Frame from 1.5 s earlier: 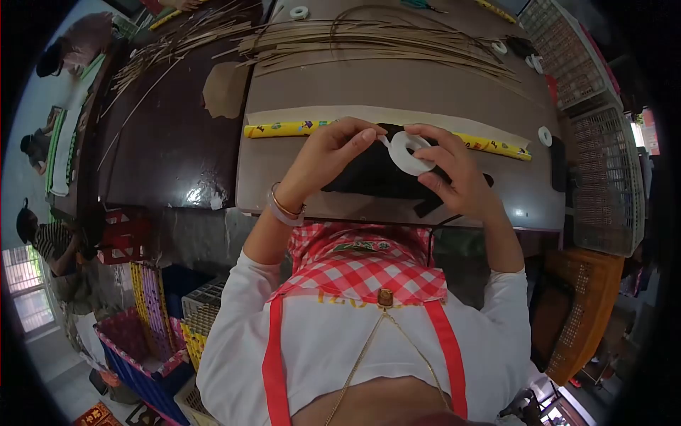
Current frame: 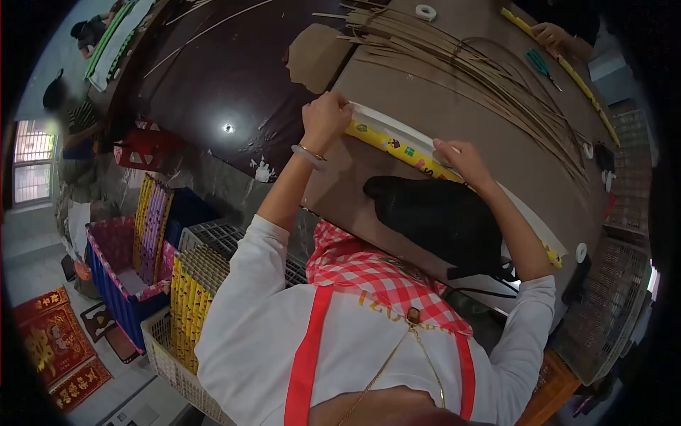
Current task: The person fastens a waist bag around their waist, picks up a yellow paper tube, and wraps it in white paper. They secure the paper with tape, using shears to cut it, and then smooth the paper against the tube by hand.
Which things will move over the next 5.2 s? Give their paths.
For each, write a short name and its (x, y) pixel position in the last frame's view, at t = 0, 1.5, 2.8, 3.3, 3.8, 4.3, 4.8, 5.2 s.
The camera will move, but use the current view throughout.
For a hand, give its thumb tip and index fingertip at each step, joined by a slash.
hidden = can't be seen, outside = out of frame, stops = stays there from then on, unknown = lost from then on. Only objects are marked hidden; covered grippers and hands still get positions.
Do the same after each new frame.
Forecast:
white tape roll: (448, 152) (446, 146) (450, 147) (465, 154) (453, 156) (449, 153) (447, 152) hidden
yellow patterned paper tube with white flap: (452, 176) (437, 183) (437, 185) (433, 182) (432, 182) stops
right hand: (436, 143)/(442, 158) (439, 137)/(437, 150) (442, 135)/(443, 152) (456, 144)/(461, 154) (450, 152)/(464, 162) (449, 152)/(459, 161) (450, 154)/(455, 162) (453, 154)/(454, 160)

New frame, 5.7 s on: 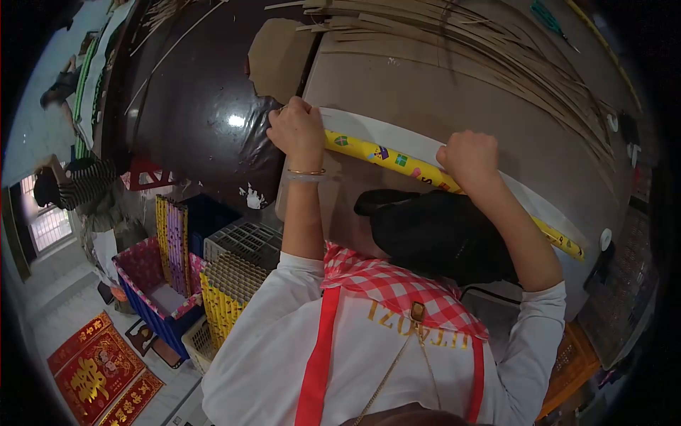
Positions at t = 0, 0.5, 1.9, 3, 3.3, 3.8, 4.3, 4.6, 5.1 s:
white tape roll: hidden hidden hidden (474, 166) (533, 201) (553, 213) (546, 209) stops
yellow patterned paper tube with white flap: (436, 176) (436, 177) (453, 189) stops
left hand: (311, 111)/(304, 111) (307, 114)/(295, 115) (288, 97)/(282, 94) (431, 141)/(423, 131) (430, 141)/(423, 132) (426, 142)/(418, 131) (425, 140)/(424, 125) stops
right hand: (449, 150)/(460, 156) (453, 152)/(457, 156) (448, 147)/(460, 152) (463, 178)/(490, 175) (522, 202)/(535, 203) (545, 207)/(550, 216) (543, 203)/(550, 216) stops

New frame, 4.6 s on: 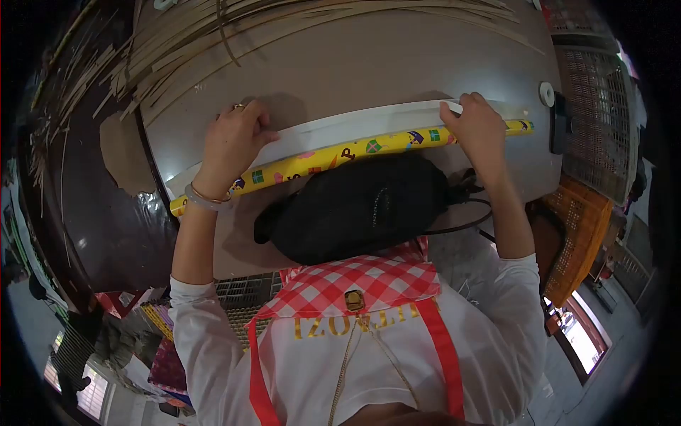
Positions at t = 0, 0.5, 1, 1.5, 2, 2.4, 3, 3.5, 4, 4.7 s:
white tape roll: (453, 108) (450, 106) (451, 103) (443, 99) (438, 98) (455, 106) (525, 107) (518, 105) (516, 103) (511, 101)
left hand: (273, 136)/(261, 123) (273, 135)/(263, 122) (288, 124)/(339, 119) (350, 119)/(371, 110) (402, 108)/(418, 104) (402, 107)/(422, 107) (401, 100)/(426, 106) (409, 106)/(426, 106) (410, 108)/(428, 106) (415, 105)/(425, 106)
right hand: (446, 105)/(463, 110) (444, 105)/(461, 108) (446, 101)/(463, 106) (443, 101)/(452, 104) (443, 105)/(447, 107) (450, 111)/(468, 107) (515, 103)/(520, 106) (509, 102)/(523, 97) stops

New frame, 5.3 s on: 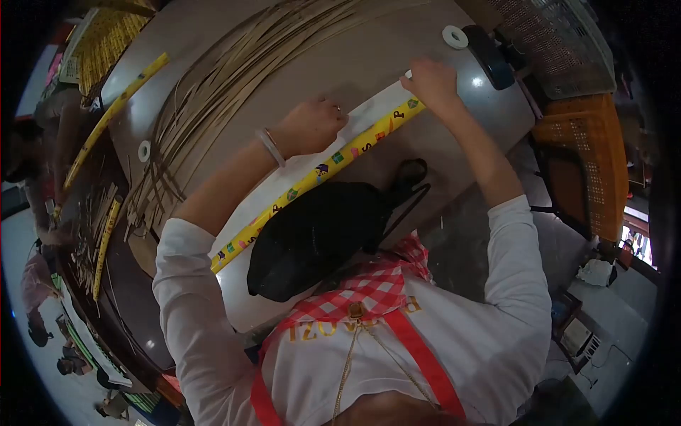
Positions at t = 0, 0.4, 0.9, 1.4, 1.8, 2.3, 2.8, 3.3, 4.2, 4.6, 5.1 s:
white tape roll: (409, 75) (409, 75) (442, 63) (448, 59) (444, 59) (440, 58) (437, 60) (474, 57) (447, 59) stops
left hand: (329, 127)/(346, 117) (377, 98)/(393, 92) (378, 100)/(392, 93) (383, 96)/(393, 92) (389, 91)/(397, 88) (389, 92)/(405, 85) (399, 84)/(411, 78) (401, 84)/(408, 81) (329, 211)/(332, 187) (236, 321)/(222, 320) (229, 310)/(220, 308)
right hand: (404, 80)/(417, 73) (403, 82)/(416, 72) (440, 73)/(445, 59) (435, 65)/(452, 57) (434, 65)/(448, 53) (431, 63)/(448, 55) (430, 63)/(444, 54) (467, 59)/(480, 51) outside (382, 407)/(371, 391) (203, 292)/(211, 284)

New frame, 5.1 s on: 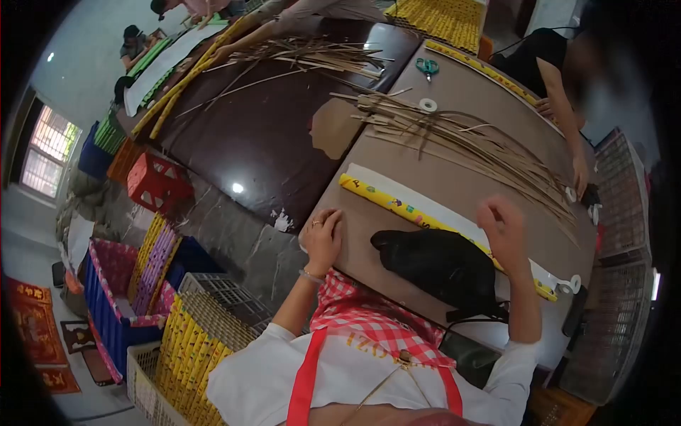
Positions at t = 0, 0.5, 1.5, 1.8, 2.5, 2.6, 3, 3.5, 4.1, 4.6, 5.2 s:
teal-handled shears: (428, 69) (426, 66) (443, 216) (499, 287) (560, 331) (557, 334) (557, 319) (559, 306) (557, 306) (557, 310) (556, 317)
left hand: (337, 223)/(338, 213) (336, 225)/(336, 216) (393, 219)/(395, 198) (511, 277)/(509, 283) (551, 282)/(553, 277) (544, 273)/(548, 270) (545, 281)/(552, 280) (543, 280)/(551, 279) (543, 281)/(551, 279) (543, 282)/(551, 279) (545, 278)/(554, 273)
right hand: (481, 208)/(480, 212) (423, 76)/(430, 77) (474, 177)/(472, 181) (524, 262)/(528, 245) (552, 333)/(565, 325) (552, 336)/(561, 330) (552, 321)/(557, 316) (554, 310)/(560, 305) (552, 309)/(559, 306) (552, 312)/(559, 308) (554, 327)/(562, 314)

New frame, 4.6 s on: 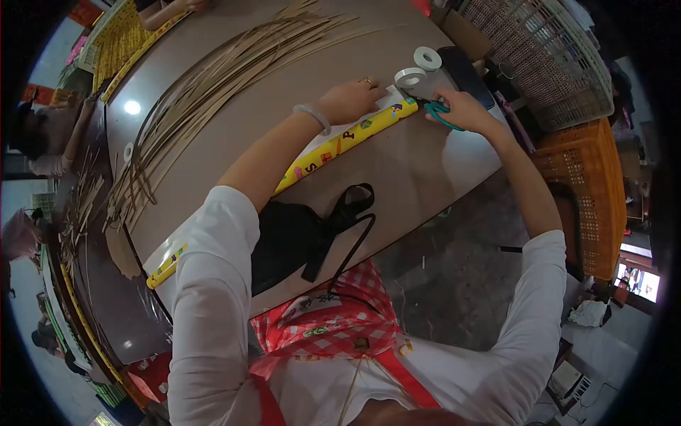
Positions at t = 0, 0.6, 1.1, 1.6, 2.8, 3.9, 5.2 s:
teal-handled shears: (433, 109) (442, 116) stops
left hand: (376, 109)/(385, 93) (372, 104)/(379, 84) (188, 177)/(188, 165) (183, 230)/(180, 227) (184, 230)/(178, 227) stops
right hand: (429, 119)/(436, 103) (455, 126)/(448, 104) (373, 86)/(374, 84) (318, 120)/(324, 122) (321, 127)/(325, 118) (369, 101)/(380, 86) (204, 206)/(224, 186)

